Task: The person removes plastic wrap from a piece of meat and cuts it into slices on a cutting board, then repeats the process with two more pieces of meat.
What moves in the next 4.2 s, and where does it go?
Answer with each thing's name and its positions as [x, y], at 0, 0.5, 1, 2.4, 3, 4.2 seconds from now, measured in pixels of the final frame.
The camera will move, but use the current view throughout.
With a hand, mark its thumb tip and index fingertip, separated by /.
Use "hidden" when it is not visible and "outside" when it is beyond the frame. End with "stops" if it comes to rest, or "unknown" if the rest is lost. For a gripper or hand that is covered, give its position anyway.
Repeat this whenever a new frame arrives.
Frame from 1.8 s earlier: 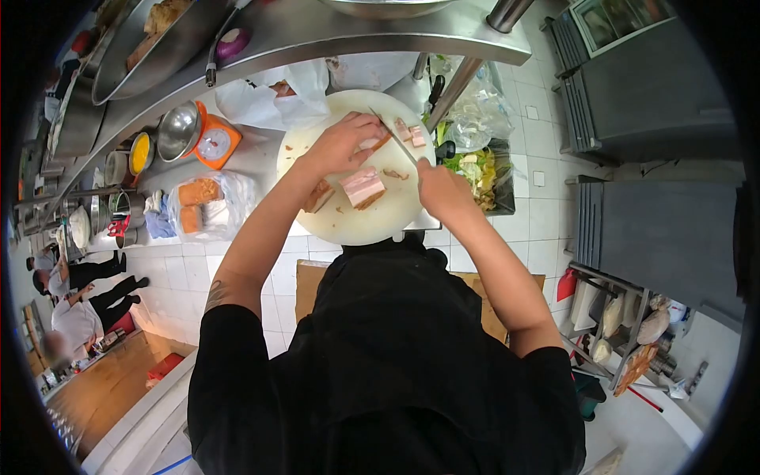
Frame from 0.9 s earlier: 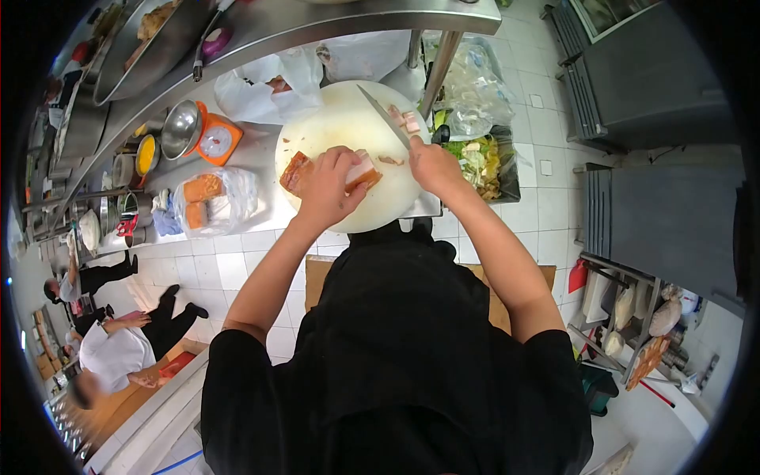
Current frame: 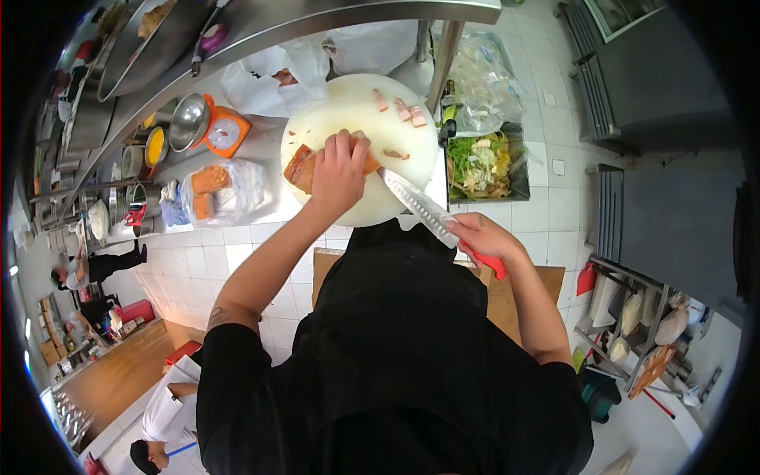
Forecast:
red-handled chef's knife: [432, 215] [427, 216] [412, 210] [391, 167] [391, 162] [400, 172]
pork belly block with pink layers: [359, 159] [184, 117] [203, 115] [327, 116] [369, 158] [367, 163]
left hand: [361, 171]/[364, 138] [189, 113]/[182, 103] [205, 120]/[201, 104] [328, 128]/[335, 88] [379, 175]/[361, 130] [376, 169]/[371, 163]
right hand: [446, 224]/[452, 242] [447, 231]/[454, 251] [429, 230]/[433, 249] [403, 200]/[410, 197] [410, 202]/[415, 196] [429, 214]/[434, 210]

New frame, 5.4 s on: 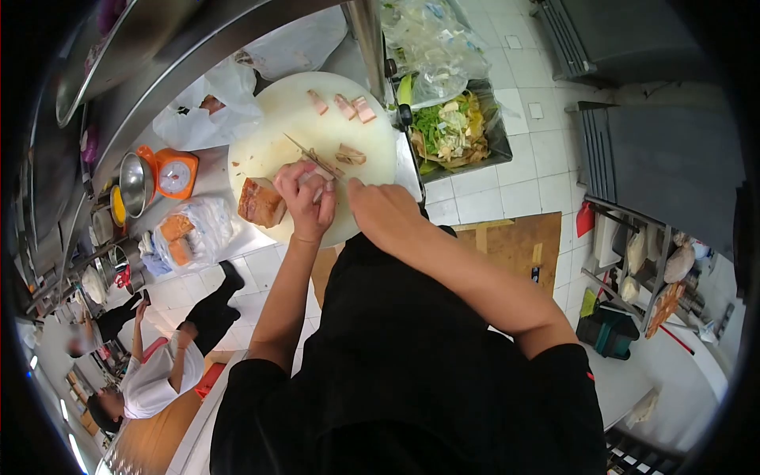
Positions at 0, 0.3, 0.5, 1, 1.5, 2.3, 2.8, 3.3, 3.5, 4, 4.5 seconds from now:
red-handled chef's knife: [327, 166] [343, 181] [339, 174] [354, 181] [365, 180] [364, 179] [386, 175] [434, 192] [413, 190] [374, 199] [321, 225]
pork belly block with pink layers: [316, 179] [318, 178] [313, 177] [338, 196] [177, 254] [190, 247] stops
bunch of small pork trimmings: [355, 108] [355, 108] [355, 108] [355, 108] [355, 108] [355, 108] [355, 108] [352, 137] [340, 152] [349, 153] [272, 200]
left hand: [327, 182]/[324, 180] [328, 182]/[322, 180] [320, 183]/[292, 166] [352, 208]/[324, 187] [181, 250]/[160, 256] [183, 254]/[157, 264] [267, 183]/[245, 151] [363, 144]/[359, 128] [338, 155]/[328, 126] [371, 146]/[353, 134] [282, 189]/[254, 182]
right hand: [363, 206]/[365, 203] [380, 214]/[381, 212] [377, 205]/[378, 201] [387, 212]/[392, 204] [384, 209]/[394, 208] [384, 210]/[395, 211] [403, 210]/[413, 213] [447, 224]/[452, 237] [427, 214]/[427, 224] [375, 207]/[379, 216] [337, 251]/[350, 247]

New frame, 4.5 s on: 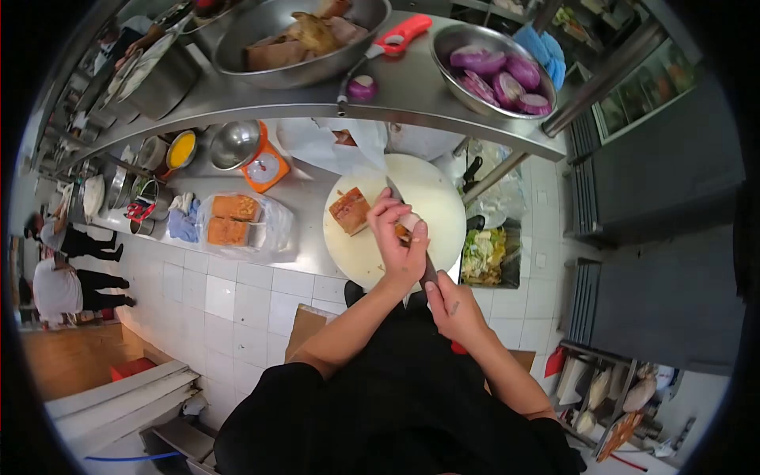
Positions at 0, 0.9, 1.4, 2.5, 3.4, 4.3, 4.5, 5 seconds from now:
red-handled chef's knife: [424, 264] [464, 284] [444, 285] [427, 198] [429, 244] [439, 246] [438, 245] [408, 249]
pork belly block with brown skin: [350, 210] [350, 210] [350, 210] [350, 210] [360, 207] [244, 140] [245, 139] [266, 171]
left hand: [422, 224]/[408, 208] [438, 242]/[437, 217] [423, 253]/[426, 227] [251, 9]/outside [358, 226]/[364, 194] [250, 142]/[244, 120] [251, 143]/[243, 119] [250, 163]/[269, 157]
right hand: [428, 286]/[436, 287] [470, 303]/[466, 312] [449, 295]/[443, 303] [449, 247]/[458, 266] [439, 280]/[440, 265] [437, 281]/[441, 270] [439, 281]/[439, 270] [424, 284]/[423, 269]

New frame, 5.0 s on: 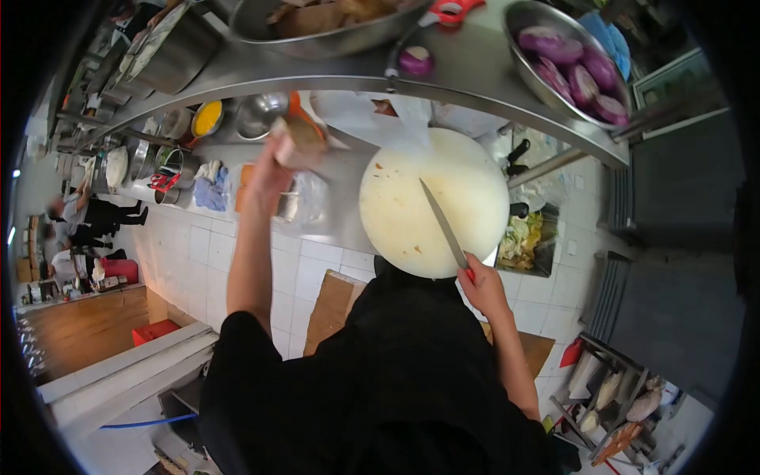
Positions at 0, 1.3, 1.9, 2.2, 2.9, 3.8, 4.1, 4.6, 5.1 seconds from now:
red-handled chef's knife: [448, 232] [444, 233] [421, 209] [446, 225] [453, 226] [435, 228] [450, 228] [442, 230] [441, 247]
pork belly block with brown skin: [299, 142] [404, 203] [403, 202] [407, 222] [273, 99] [264, 105] [366, 170] [401, 211] [401, 210]
left hand: [281, 134]/[302, 127] [408, 195]/[398, 189] [406, 196]/[396, 188] [414, 227]/[402, 210] [281, 99]/[269, 77] [275, 101]/[259, 87] [365, 184]/[358, 149] [409, 215]/[391, 190] [407, 207]/[391, 192]
right hand: [461, 270]/[461, 254] [461, 272]/[464, 270] [436, 250]/[441, 246] [459, 259]/[467, 261] [458, 257]/[463, 266] [449, 258]/[455, 264] [461, 258]/[466, 267] [457, 269]/[463, 266] [467, 293]/[469, 289]

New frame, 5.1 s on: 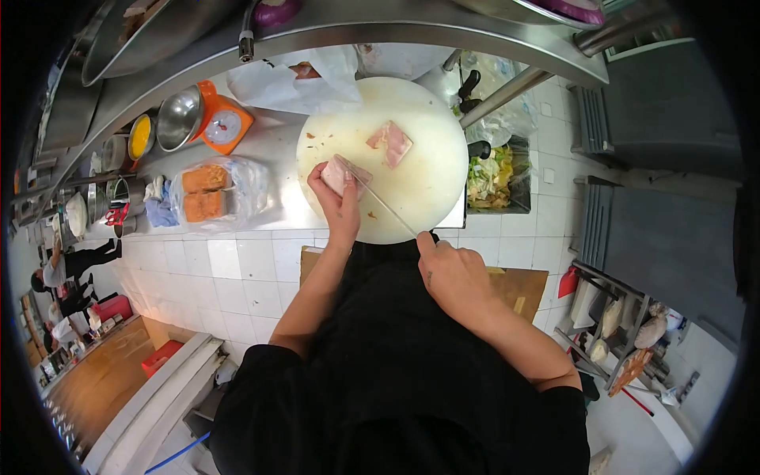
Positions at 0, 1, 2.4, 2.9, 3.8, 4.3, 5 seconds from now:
red-handled chef's knife: [392, 211] [369, 175] [394, 175] [393, 174] [394, 174] [452, 200] [473, 204]
pork belly block with brown skin: [344, 177] [343, 181] [198, 101] [174, 114] [233, 206] stops
left hand: [348, 174]/[328, 161] [352, 177]/[326, 163] [206, 106]/[189, 87] [185, 118]/[173, 104] [231, 214]/[237, 194] [375, 174]/[359, 137] [384, 149]/[397, 135]
right hand: [432, 258]/[433, 253] [400, 209]/[401, 204] [415, 213]/[422, 211] [414, 213]/[422, 213] [415, 212]/[422, 211] [462, 220]/[457, 234] [482, 228]/[480, 245]

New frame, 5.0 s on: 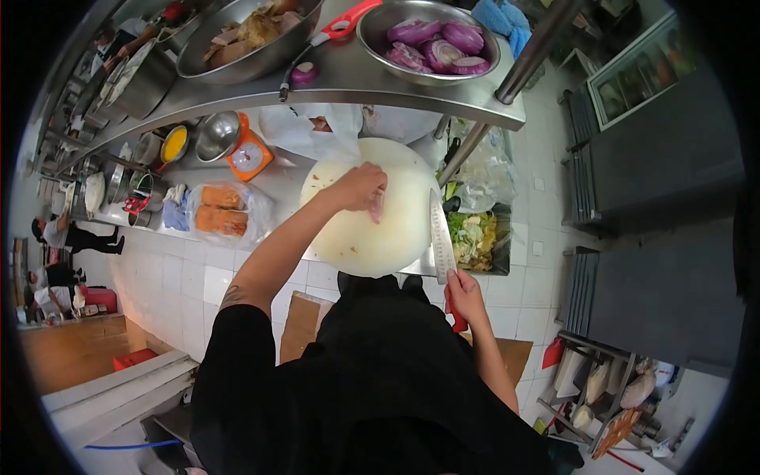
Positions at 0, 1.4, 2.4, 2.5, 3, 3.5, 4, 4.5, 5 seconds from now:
red-handled chef's knife: [443, 249] [407, 244] [406, 240] [404, 239] [417, 228] [420, 222] [429, 238] [417, 225] [427, 194]
plastic-wrapped red meat: hidden [334, 125] hidden hidden [284, 191] [361, 197] [357, 197] [363, 217] [373, 206]
white plastic bag: [311, 129] [318, 135] [297, 137] [288, 138] [299, 138] stops
left hand: [372, 197]/[384, 186] [313, 109]/[314, 103] [324, 97]/[323, 98] [306, 108]/[305, 108] [259, 187]/[263, 175] [361, 201]/[358, 164] [322, 199]/[320, 182] [346, 257]/[336, 247] [377, 249]/[392, 201]
right hand: [449, 271]/[447, 287] [402, 276]/[407, 288] [401, 271]/[406, 280] [403, 271]/[408, 281] [431, 256]/[437, 266] [422, 260]/[427, 245] [439, 282]/[442, 268] [443, 250]/[441, 246] [444, 228]/[441, 210]

